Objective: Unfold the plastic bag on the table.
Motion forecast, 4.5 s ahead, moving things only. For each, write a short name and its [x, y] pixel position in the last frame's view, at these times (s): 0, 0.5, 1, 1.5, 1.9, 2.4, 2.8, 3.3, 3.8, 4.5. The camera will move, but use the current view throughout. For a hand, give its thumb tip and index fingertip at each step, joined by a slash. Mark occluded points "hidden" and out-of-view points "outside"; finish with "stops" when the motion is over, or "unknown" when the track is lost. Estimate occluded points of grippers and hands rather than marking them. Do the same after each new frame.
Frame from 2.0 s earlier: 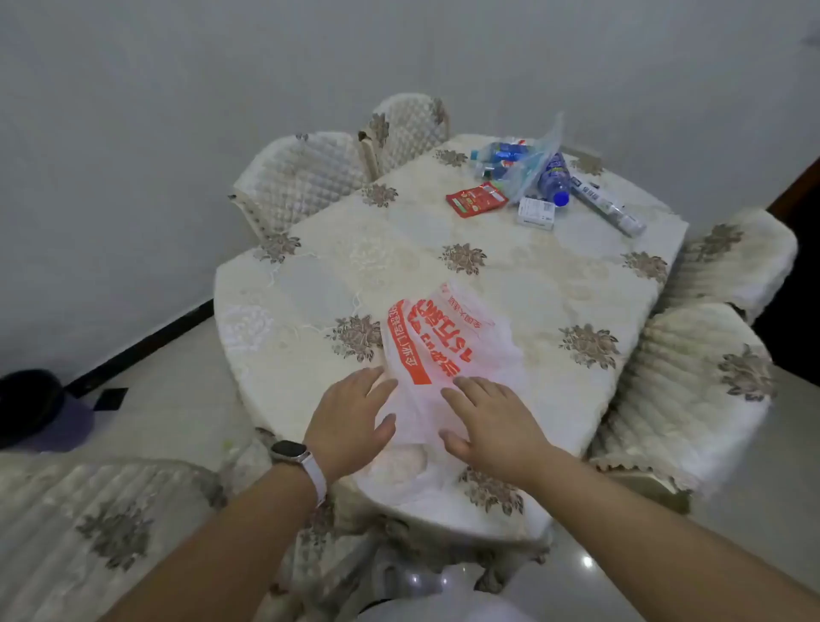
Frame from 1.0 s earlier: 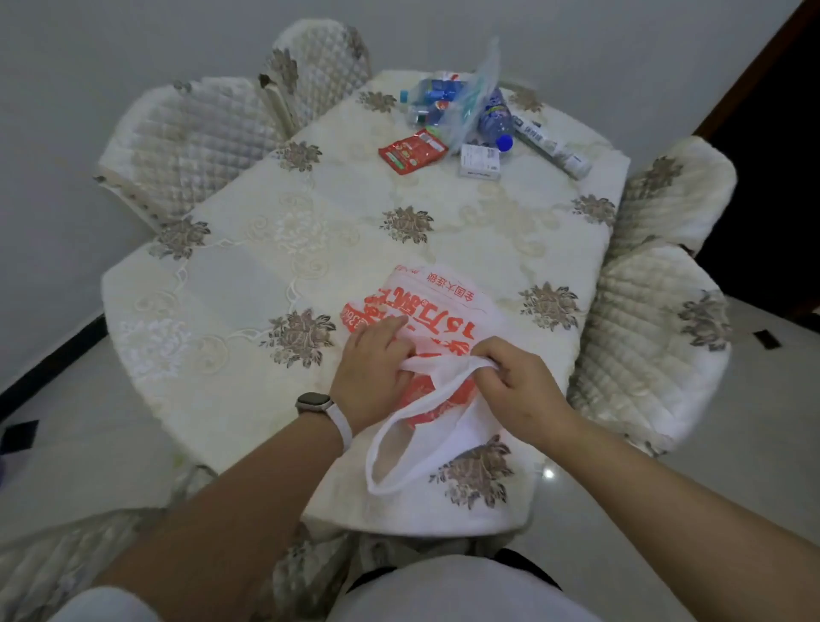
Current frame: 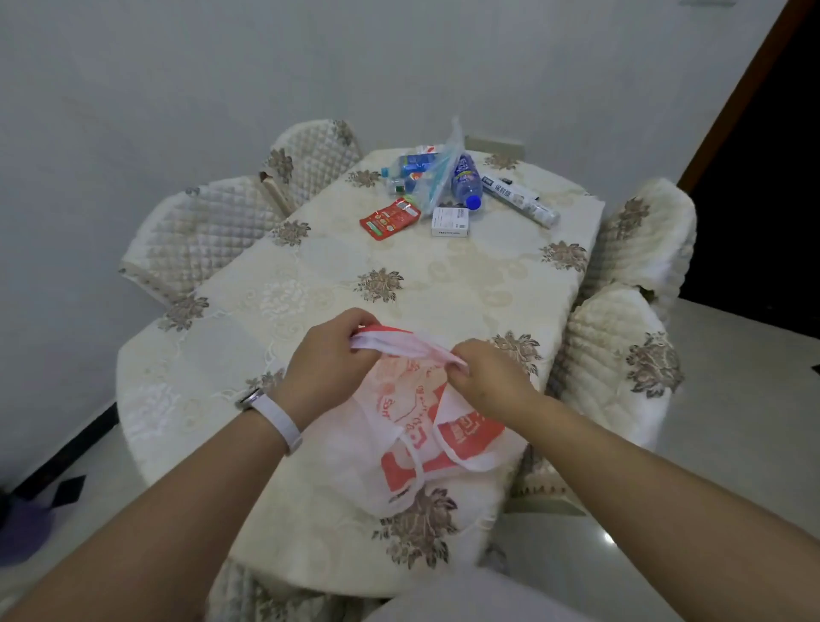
white plastic bag with red print: [416, 417] [393, 401] [413, 418] [431, 446] [422, 449] [397, 438] [378, 433] [375, 436] [366, 424] [337, 377]
left hand: [374, 342]/[381, 332] [286, 367]/[290, 373] [341, 390]/[327, 376] [406, 419]/[396, 354] [405, 379]/[399, 387] [341, 373]/[343, 371] [386, 478]/[391, 437] [322, 522]/[351, 480] [344, 459]/[356, 437] [549, 477]/[549, 434]
right hand: [449, 364]/[456, 375] [469, 313]/[460, 314] [481, 314]/[486, 323] [460, 362]/[463, 356] [433, 428]/[434, 411] [441, 497]/[438, 467] [412, 447]/[407, 422] [428, 393]/[426, 359] [421, 420]/[426, 392] [637, 472]/[647, 435]

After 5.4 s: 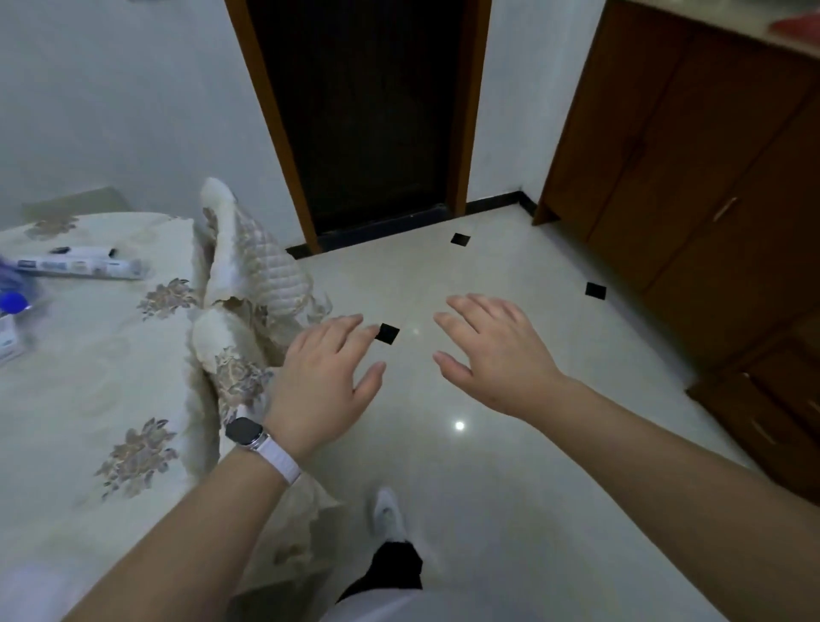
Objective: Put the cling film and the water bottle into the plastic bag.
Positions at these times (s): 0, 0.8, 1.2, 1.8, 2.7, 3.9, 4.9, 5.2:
roll of cling film: [77, 267] [77, 267] [77, 267] [77, 267] [77, 267] [77, 267] [74, 267] [85, 282]
left hand: [374, 365]/[368, 331] [334, 201]/[330, 186] [341, 134]/[333, 124] [268, 118]/[257, 110] [147, 99]/[133, 101] [31, 193]/[15, 209] [61, 243]/[75, 265] [84, 262]/[74, 278]
right hand: [443, 353]/[446, 322] [372, 194]/[378, 184] [373, 128]/[372, 126] [297, 104]/[292, 101] [169, 85]/[162, 88] [14, 161]/outside outside outside

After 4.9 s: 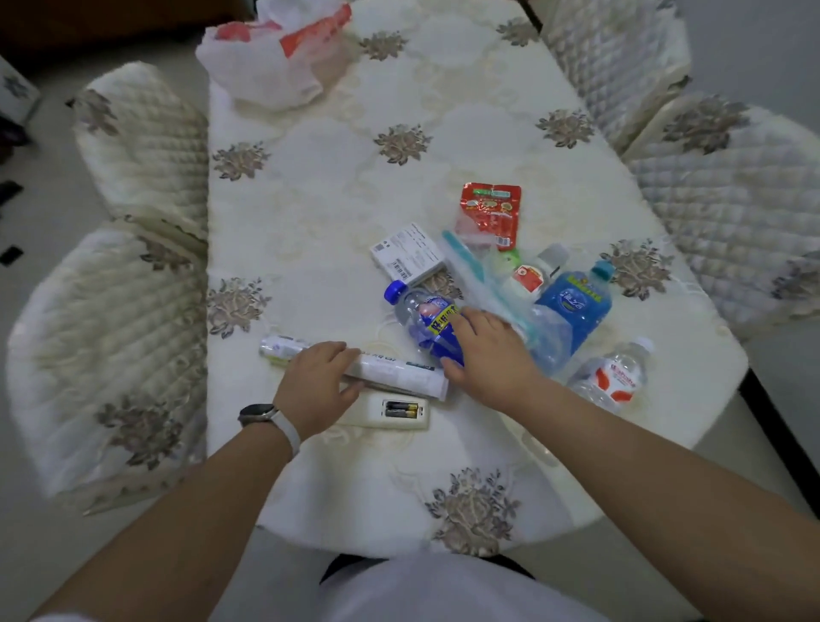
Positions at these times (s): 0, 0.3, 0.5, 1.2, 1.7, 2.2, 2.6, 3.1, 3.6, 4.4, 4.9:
roll of cling film: [355, 365] [355, 361] [338, 360] [281, 387] [205, 464] outside outside outside outside outside outside
water bottle with dark blue cap and label: [442, 330] [440, 328] [439, 331] [437, 336] [374, 372] [121, 506] outside outside outside outside outside
left hand: [358, 387]/[350, 366] [355, 388]/[356, 352] [340, 384]/[339, 352] [295, 406]/[281, 408] [221, 457]/[220, 454] outside outside outside outside outside outside
right hand: [446, 362]/[455, 323] [433, 349]/[452, 303] [423, 348]/[448, 300] [416, 349]/[440, 305] [347, 404]/[361, 334] [62, 570]/[65, 495] outside outside outside outside outside

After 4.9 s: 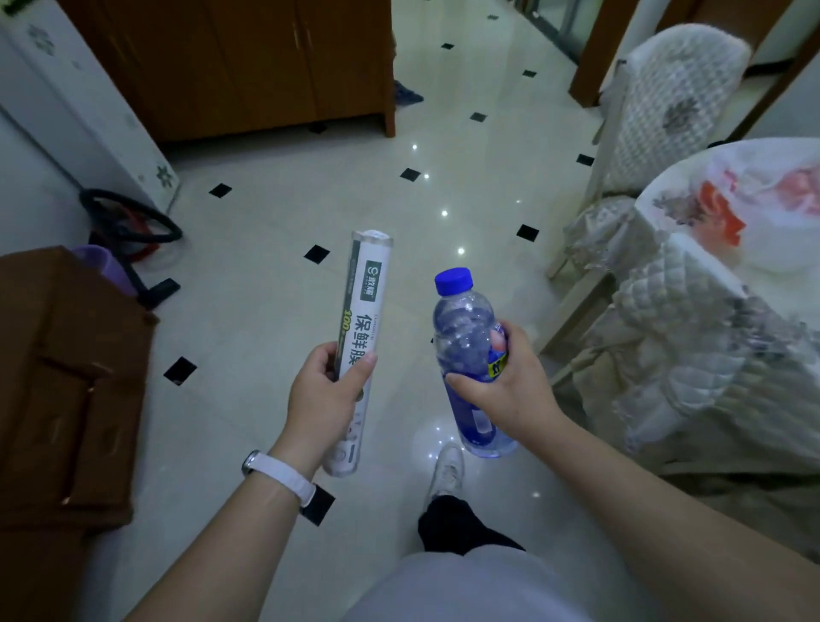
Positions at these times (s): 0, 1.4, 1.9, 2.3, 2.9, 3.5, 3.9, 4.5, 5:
white plastic bag with red print: [762, 212] [762, 212] [762, 212] [762, 212] [762, 212] [762, 212] [762, 212] [762, 212] [748, 221]
roll of cling film: [357, 350] [486, 62] [599, 52] [743, 27] outside outside [807, 173] [780, 180] [788, 182]
water bottle with dark blue cap and label: [474, 364] [560, 126] [646, 129] [771, 144] [818, 207] [797, 234] [790, 259] [796, 249] outside
left hand: [370, 351]/[360, 349] [492, 70]/[487, 72] [600, 61]/[597, 63] [741, 40]/[739, 45] outside outside [792, 172]/[812, 180] [794, 179]/[810, 186] [817, 189]/[818, 193]
right hand: [452, 377]/[485, 332] [531, 91]/[561, 62] [633, 80]/[670, 78] [761, 83]/outside outside outside outside outside outside

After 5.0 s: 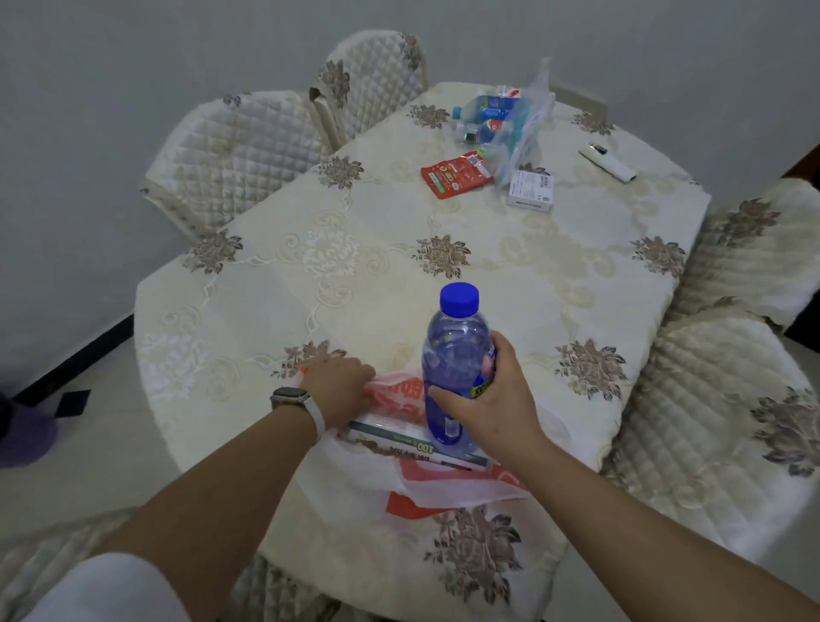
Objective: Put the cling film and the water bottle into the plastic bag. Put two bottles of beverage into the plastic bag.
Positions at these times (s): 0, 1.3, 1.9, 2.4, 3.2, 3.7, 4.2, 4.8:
white plastic bag with red print: [416, 442] [401, 420] [408, 390] stops
water bottle with dark blue cap and label: [457, 365] [432, 336] [432, 344] [432, 344] [432, 344] hidden hidden hidden
left hand: [377, 389]/[364, 383] [337, 369]/[331, 351] [360, 405]/[354, 362] [584, 539]/[563, 479] outside outside outside outside
right hand: [431, 393]/[467, 341] [412, 362]/[443, 311] [472, 417]/[493, 378] [657, 535]/[660, 483] outside outside outside outside

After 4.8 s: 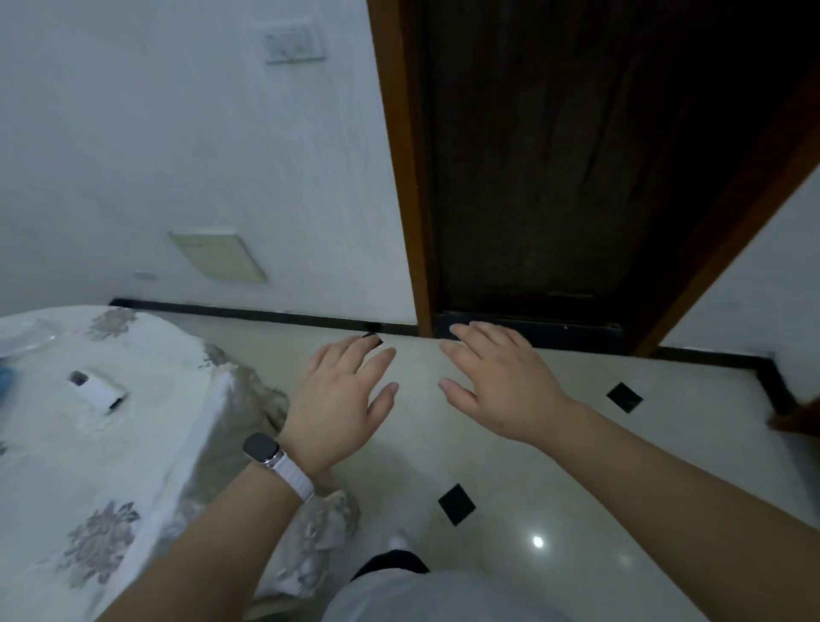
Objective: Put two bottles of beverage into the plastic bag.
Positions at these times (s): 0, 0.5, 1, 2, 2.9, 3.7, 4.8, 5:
clear bottle with red and white label: [23, 339] [23, 339] [23, 339] [23, 339] [23, 339] [4, 351] outside outside
left hand: [388, 384]/[382, 352] [328, 253]/[327, 233] [263, 209]/[257, 198] [110, 249]/[97, 250] outside outside outside outside
right hand: [443, 380]/[445, 347] [353, 242]/[357, 226] [290, 193]/[292, 187] [129, 217]/[121, 219] outside outside outside outside

